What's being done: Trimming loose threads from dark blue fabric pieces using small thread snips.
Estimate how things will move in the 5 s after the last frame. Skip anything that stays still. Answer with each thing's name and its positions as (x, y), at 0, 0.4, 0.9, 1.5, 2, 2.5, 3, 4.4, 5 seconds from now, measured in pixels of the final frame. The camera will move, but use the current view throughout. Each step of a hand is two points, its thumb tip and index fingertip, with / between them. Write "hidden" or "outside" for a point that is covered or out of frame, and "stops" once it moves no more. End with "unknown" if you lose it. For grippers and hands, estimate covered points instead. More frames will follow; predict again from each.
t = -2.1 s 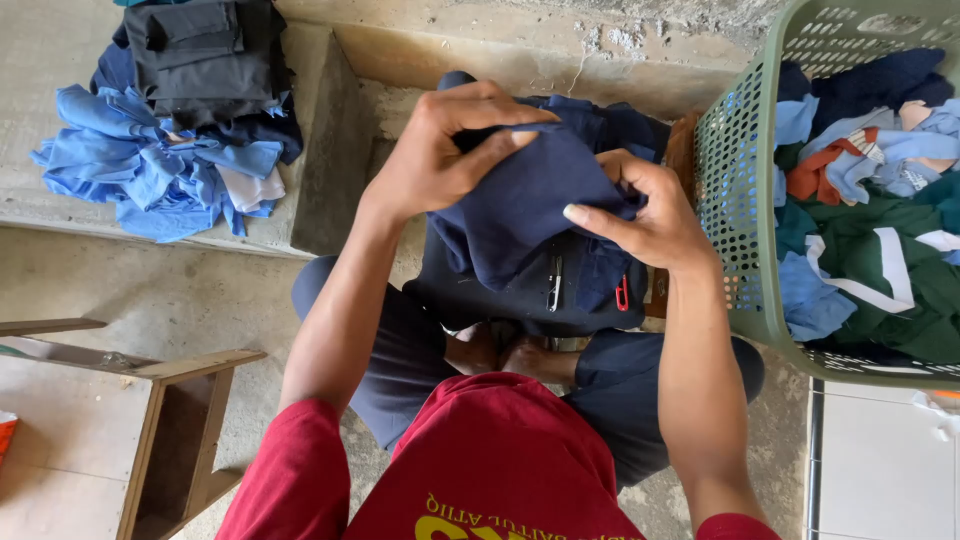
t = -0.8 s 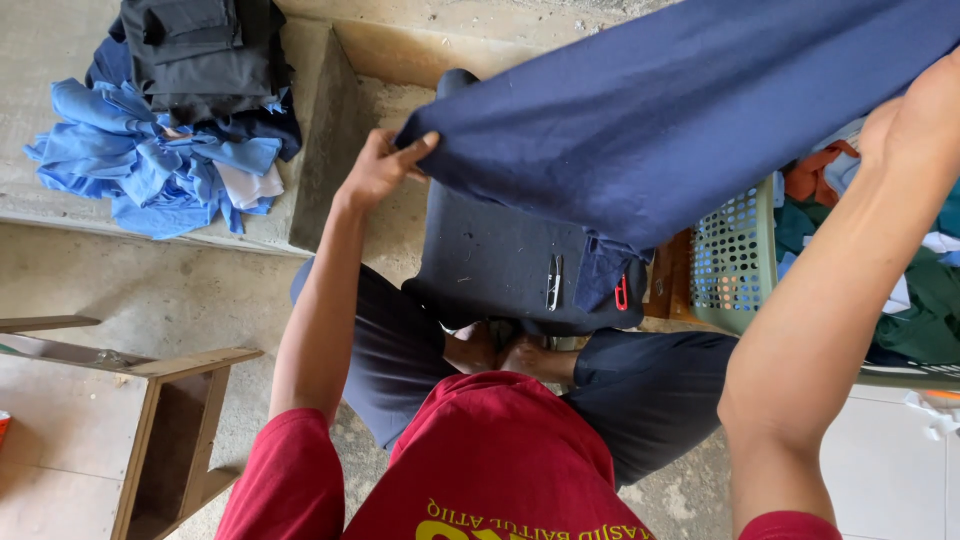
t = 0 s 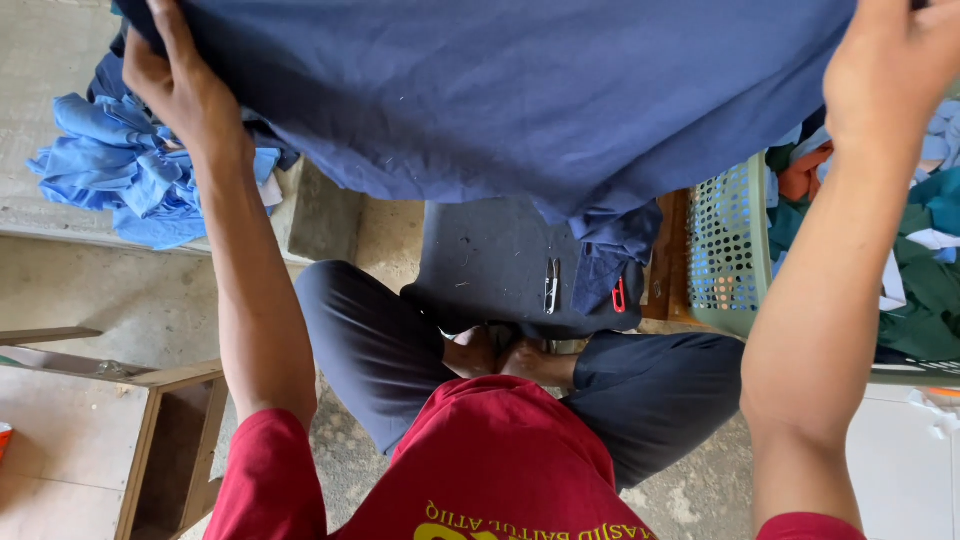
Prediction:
large navy fabric piece: (525, 90) (480, 121) (499, 217) (488, 309) (480, 291) (478, 289) (503, 276) (532, 280) (518, 273)
left hand: (157, 6)/(181, 56) (195, 91)/(215, 135) (272, 188)/(249, 233) (318, 322)/(326, 324) (330, 276)/(336, 277) (342, 266)/(337, 263) (372, 266)/(368, 282) (481, 287)/(491, 303) (478, 271)/(478, 289)
right hand: outside/(901, 13) (685, 28)/(759, 77) (718, 245)/(741, 281) (661, 377)/(678, 379) (614, 291)/(626, 278) (474, 277)/(476, 263) (381, 265)/(377, 247) (516, 348)/(510, 344) (509, 317)/(502, 310)

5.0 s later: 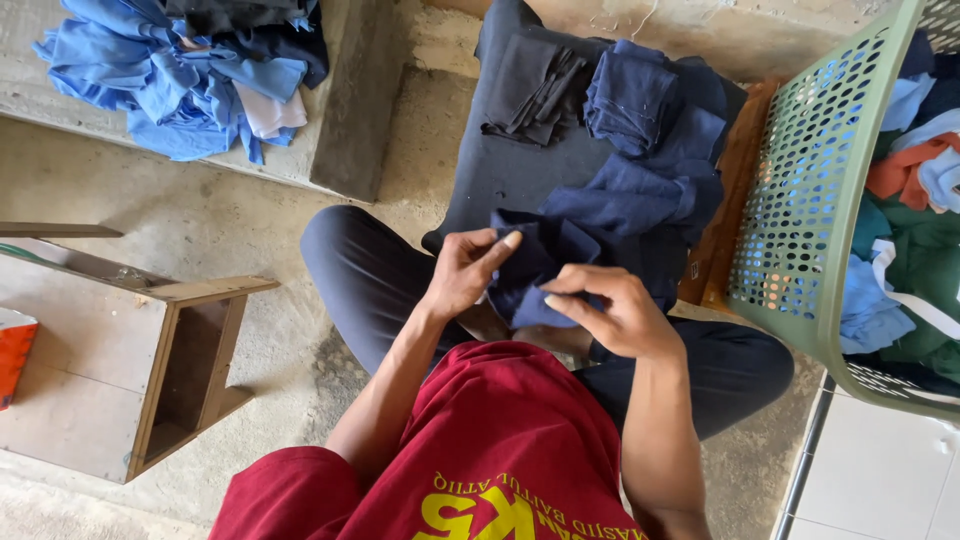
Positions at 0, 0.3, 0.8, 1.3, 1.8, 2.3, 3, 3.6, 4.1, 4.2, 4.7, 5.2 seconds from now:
large navy fabric piece: (562, 252) (571, 239) (566, 240) (554, 250) (548, 256) (539, 261) (549, 267) (638, 216) (672, 133) (687, 113) outside (593, 188)
left hand: (515, 240)/(513, 259) (532, 251)/(538, 256) (539, 258)/(543, 259) (513, 257)/(519, 237) (507, 252)/(513, 224) (509, 249)/(518, 221) (548, 256)/(552, 245) (553, 193)/(501, 186) outside/(576, 11) outside outside (493, 200)/(492, 204)
right hand: (549, 304)/(542, 296) (539, 252)/(540, 244) (536, 247)/(544, 246) (535, 276)/(547, 272) (544, 271)/(571, 223) (541, 249)/(543, 247) (545, 259)/(553, 232) (748, 130)/(743, 154) (893, 35)/(865, 81) (934, 14)/(899, 47) outside (671, 213)/(663, 233)

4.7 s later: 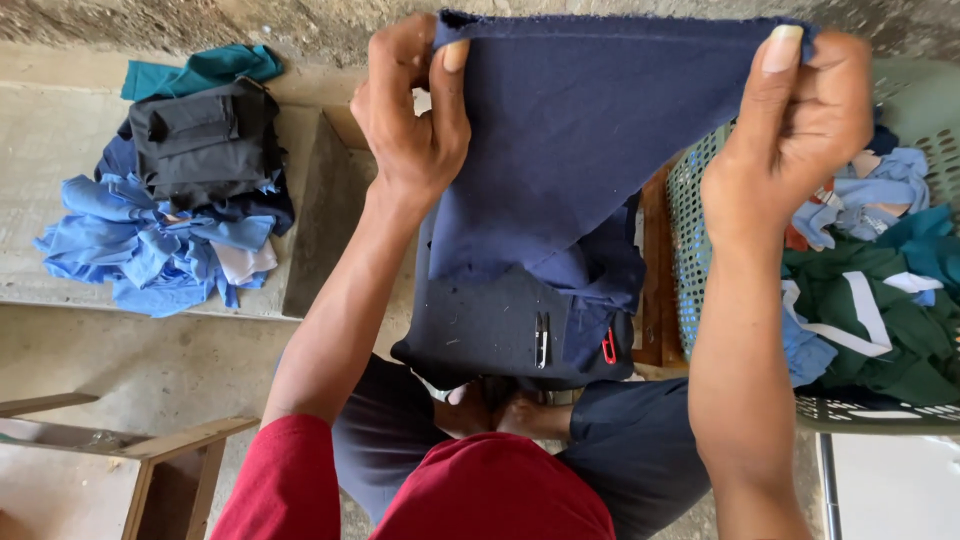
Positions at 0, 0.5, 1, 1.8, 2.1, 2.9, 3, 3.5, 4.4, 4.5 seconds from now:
large navy fabric piece: (562, 135) (514, 280) (495, 316) (492, 304) (494, 303) (503, 243) (513, 223) (502, 278) (518, 297) (513, 309)
left hand: (455, 64)/(443, 43) (432, 304)/(433, 308) (443, 396)/(447, 401) (440, 265)/(433, 261) (463, 299)/(437, 297) (439, 213)/(439, 197) (431, 198)/(435, 179) (439, 285)/(434, 273) (536, 342)/(534, 316) (553, 349)/(549, 315)
right hand: (770, 78)/(757, 80) (583, 289)/(583, 306) (553, 382)/(553, 390) (531, 259)/(535, 254) (547, 291)/(573, 282) (627, 248)/(640, 229) (642, 256)/(675, 264) (578, 295)/(598, 299) (521, 293)/(534, 302) (531, 292)/(547, 300)

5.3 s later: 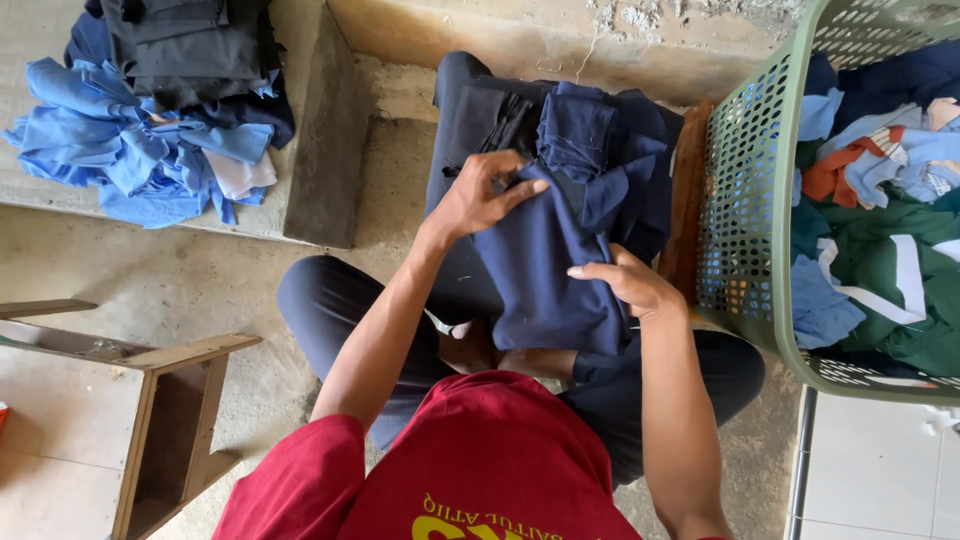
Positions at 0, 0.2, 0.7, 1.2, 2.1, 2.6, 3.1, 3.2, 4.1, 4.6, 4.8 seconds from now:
large navy fabric piece: (549, 262) (569, 239) (558, 242) (501, 237) (500, 240) (500, 220) (498, 230) (498, 231) (514, 244) (530, 236) (546, 232)
left hand: (544, 186)/(531, 183) (567, 156)/(556, 150) (548, 200)/(554, 201) (451, 227)/(467, 227) (491, 260)/(501, 207) (459, 216)/(446, 174) (456, 256)/(431, 259) (456, 257)/(432, 259) (470, 194)/(438, 177) (463, 154)/(452, 154) (457, 146)/(448, 145)
right hand: (569, 270)/(562, 254) (581, 248)/(578, 236) (514, 239)/(524, 247) (423, 297)/(453, 239) (535, 240)/(527, 214) (563, 187)/(572, 184) (544, 285)/(543, 262) (554, 281)/(551, 262) (601, 248)/(617, 247) (623, 195)/(633, 193) (683, 201)/(694, 196)

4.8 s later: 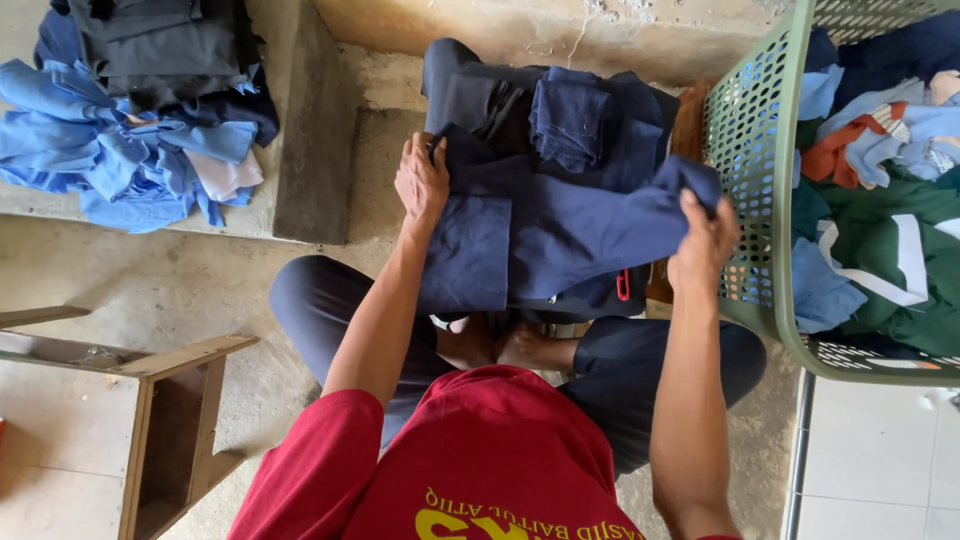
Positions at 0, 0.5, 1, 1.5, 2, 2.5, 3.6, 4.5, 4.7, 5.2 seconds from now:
large navy fabric piece: (537, 228) (546, 237) (565, 237) (563, 236) (556, 245) (485, 223) (468, 233) (473, 230) (475, 233) (487, 244)
left hand: (442, 142)/(433, 140) (522, 230)/(515, 190) (526, 257)/(514, 184) (532, 273)/(523, 185) (564, 231)/(552, 193) (446, 245)/(429, 218) (427, 277)/(428, 232) (411, 284)/(434, 239) (413, 279)/(434, 241) (430, 306)/(440, 238)
right hand: (676, 192)/(687, 186) (768, 259)/(732, 232) (924, 264)/(930, 207) outside (704, 207)/(675, 170) (375, 237)/(361, 189) (526, 206)/(552, 205) (615, 191)/(622, 177) (592, 211)/(602, 203) (628, 264)/(635, 260)

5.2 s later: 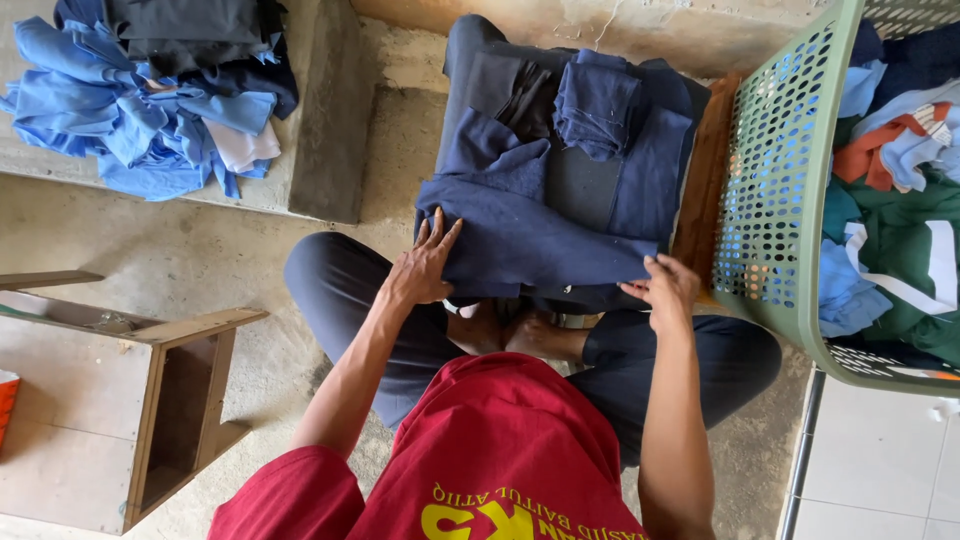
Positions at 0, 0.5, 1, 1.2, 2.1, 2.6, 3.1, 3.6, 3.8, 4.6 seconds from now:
large navy fabric piece: (507, 228) (509, 227) (488, 207) (489, 206) (509, 216) (518, 224) (516, 230) (516, 229) (516, 228) (514, 218)
narrow navy fabric strip: (648, 183) (648, 183) (648, 183) (648, 183) (648, 183) (648, 183) (644, 187) (648, 183) (650, 178) (684, 212)
left hand: (447, 287)/(461, 219) (453, 211)/(426, 210) (448, 200)/(438, 217) (442, 191)/(436, 210) (484, 230)/(469, 185) (489, 251)/(471, 233) (492, 264)/(472, 252) (478, 267)/(466, 261) (466, 258)/(447, 249) (601, 185)/(603, 207)
right hand: (650, 255)/(656, 252) (661, 233)/(667, 229) (447, 232)/(447, 215) (454, 241)/(456, 228) (547, 204)/(560, 220) (620, 223)/(631, 224) (646, 190)/(668, 201) (654, 183)/(677, 190) (650, 189)/(669, 203) (680, 182)/(685, 185)

